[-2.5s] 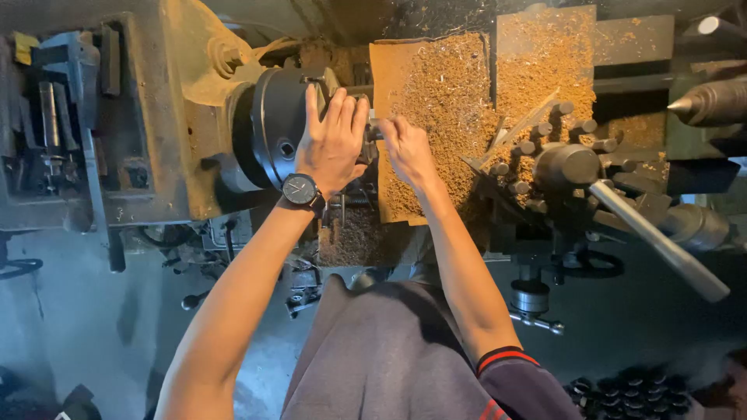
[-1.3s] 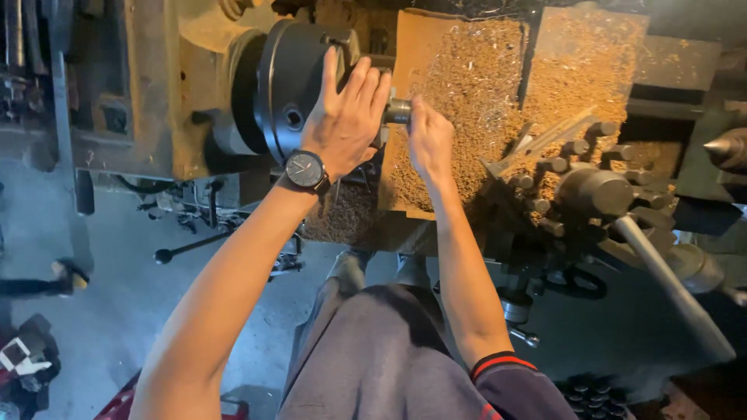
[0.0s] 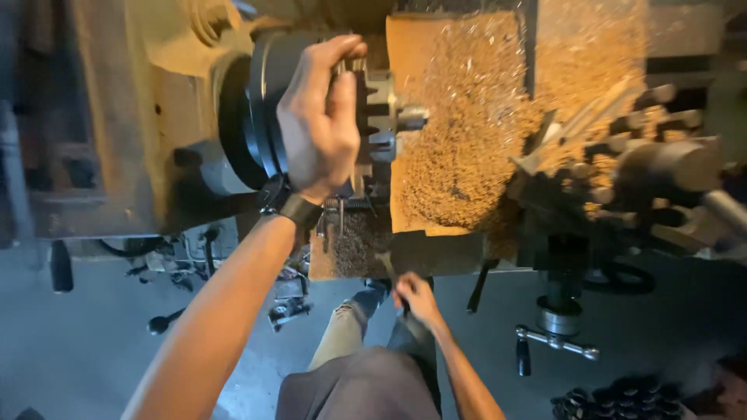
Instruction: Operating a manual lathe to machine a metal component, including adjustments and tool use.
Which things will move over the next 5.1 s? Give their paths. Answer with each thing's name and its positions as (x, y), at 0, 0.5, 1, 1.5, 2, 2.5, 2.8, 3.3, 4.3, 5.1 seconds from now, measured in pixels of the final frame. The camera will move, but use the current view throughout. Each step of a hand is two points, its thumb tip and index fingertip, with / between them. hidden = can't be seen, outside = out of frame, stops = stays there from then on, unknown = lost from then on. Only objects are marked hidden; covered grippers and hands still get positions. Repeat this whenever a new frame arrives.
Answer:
black round lathe chuck: (284, 105) (299, 96) (310, 89) (320, 84) (312, 78) (303, 90) (306, 100) (337, 108) stops
small open-end wrench: (392, 278) (437, 208) (428, 163) (421, 146) (428, 144) (424, 146) (451, 166) (473, 213) (451, 222) (467, 222)
short black switch lever: (209, 253) (209, 253) (209, 253) (209, 253) (209, 253) (209, 253) (209, 253) (223, 240) (228, 251) (228, 251)
left hand: (348, 70)/(356, 44) (400, 146)/(392, 84) (399, 131)/(397, 98) (395, 124)/(396, 88) (396, 121)/(396, 84) (393, 124)/(389, 88) (398, 133)/(394, 92) (250, 237)/(232, 241) (282, 245)/(267, 231) (394, 223)/(391, 203)
right hand: (399, 285)/(398, 289) (445, 218)/(435, 215) (438, 175)/(429, 175) (434, 152)/(423, 161) (436, 158)/(422, 170) (434, 160)/(420, 181) (454, 179)/(431, 192) (476, 243)/(452, 245) (456, 248)/(434, 250) (472, 250)/(450, 251)

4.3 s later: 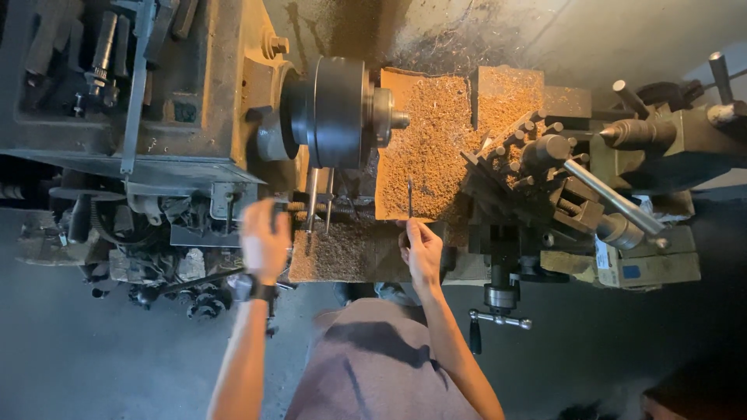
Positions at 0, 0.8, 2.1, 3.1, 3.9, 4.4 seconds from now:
black round lathe chuck: (338, 112) (338, 112) (292, 133) (326, 103) (328, 125) (356, 139)
small open-end wrench: (410, 203) (420, 205) (403, 163) (360, 262) hidden hidden
left hand: (283, 214)/(272, 202) (371, 194)/(370, 180) (358, 116)/(339, 89) (362, 115)/(352, 86) (358, 126)/(357, 106) (338, 169)/(330, 140)
right hand: (412, 221)/(397, 225) (424, 224)/(408, 227) (404, 172)/(393, 180) (365, 277)/(365, 277) (416, 317)/(422, 312) (512, 320)/(511, 319)

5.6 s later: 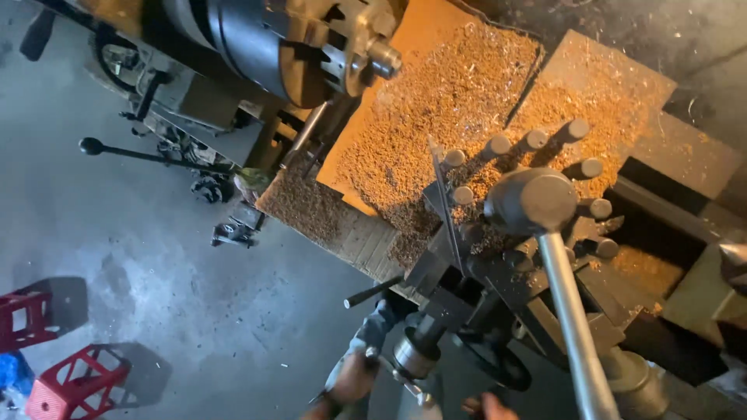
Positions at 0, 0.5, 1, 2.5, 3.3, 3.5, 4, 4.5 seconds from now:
short black switch lever: (148, 97) (148, 97) (170, 105) (193, 113) stops
silver cross-slide crank handle: (399, 376) (386, 369) (386, 369) (366, 349) (363, 342) (360, 343) (357, 334) (353, 335)
black carriage handwheel: (494, 359) (494, 359) (494, 359) (455, 314) (453, 309) (446, 313) (435, 317) (412, 339)
left hand: (381, 402)/(377, 393) (170, 99)/(138, 91) (175, 119)/(175, 133) (380, 359)/(371, 330) (377, 350)/(369, 323) (374, 348)/(370, 322) (368, 339)/(366, 321) (365, 338)/(362, 316)

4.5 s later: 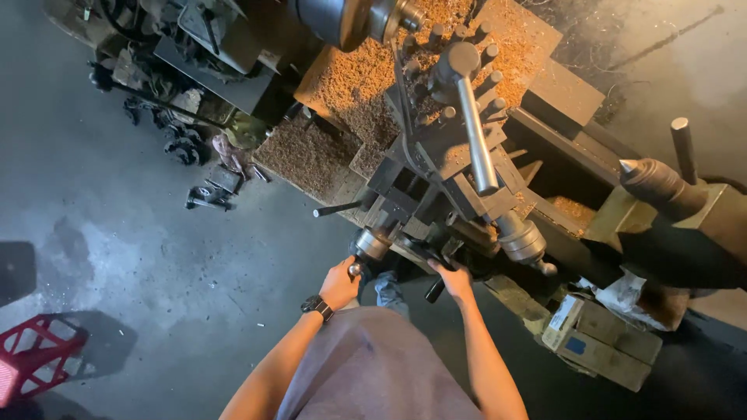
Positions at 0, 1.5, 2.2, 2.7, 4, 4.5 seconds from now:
black carriage handwheel: (430, 254) (505, 236) (535, 219) (507, 216) (465, 207) (488, 212)
left hand: (358, 275)/(355, 257) (329, 280)/(327, 275) (360, 292)/(356, 292) (368, 292)/(362, 295) (370, 294)/(362, 300) (327, 265)/(317, 270)
right hand: (431, 263)/(444, 256) (422, 272)/(433, 281) (426, 273)/(436, 276) (421, 269)/(435, 279) stops

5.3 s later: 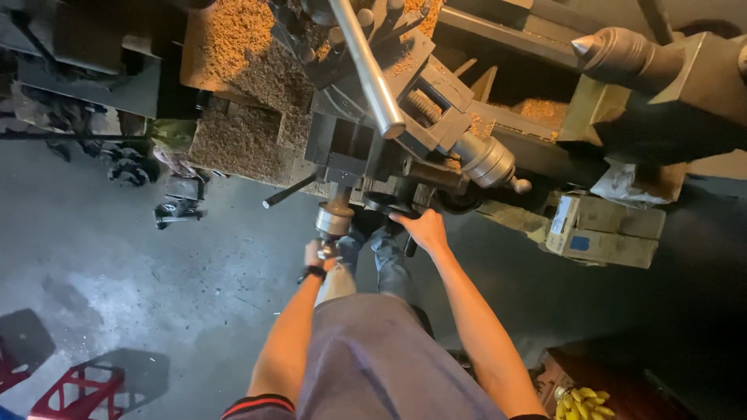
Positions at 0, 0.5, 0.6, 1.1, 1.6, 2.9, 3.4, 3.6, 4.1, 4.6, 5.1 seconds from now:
left hand: (335, 245)/(329, 245) (331, 259)/(326, 267) (346, 262)/(341, 271) (339, 244)/(331, 244) (312, 251)/(304, 258) (332, 259)/(329, 263) (343, 239)/(337, 240) (306, 229)/(304, 239) (318, 241)/(307, 234) (359, 255)/(352, 259) (309, 249)/(306, 247)
right hand: (393, 218)/(410, 216) (394, 217)/(412, 216) (394, 218)/(412, 215) (397, 218)/(416, 218) (394, 216)/(413, 215) (396, 215)/(416, 212) (395, 216)/(409, 204) (394, 214)/(412, 205) (392, 210)/(411, 198) (390, 211)/(409, 201) (390, 212)/(406, 203)

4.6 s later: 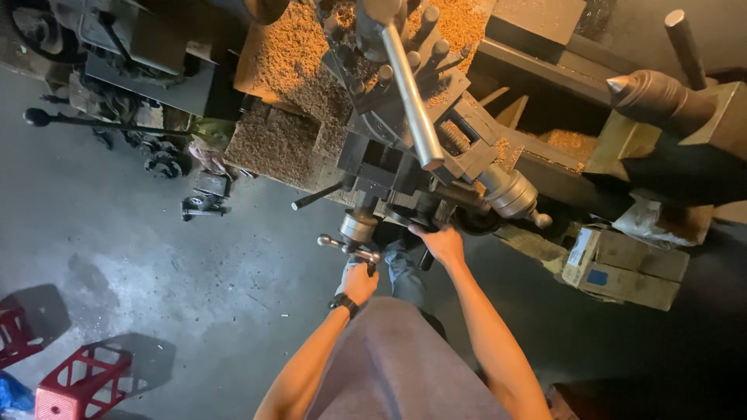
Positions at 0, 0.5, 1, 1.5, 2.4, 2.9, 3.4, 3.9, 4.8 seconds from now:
left hand: (376, 271)/(369, 274) (331, 258)/(327, 257) (337, 248)/(327, 243) (369, 275)/(361, 275) (343, 257)/(328, 239) (370, 277)/(361, 275) (322, 253)/(315, 250) (360, 261)/(353, 253) (330, 245)/(323, 240)

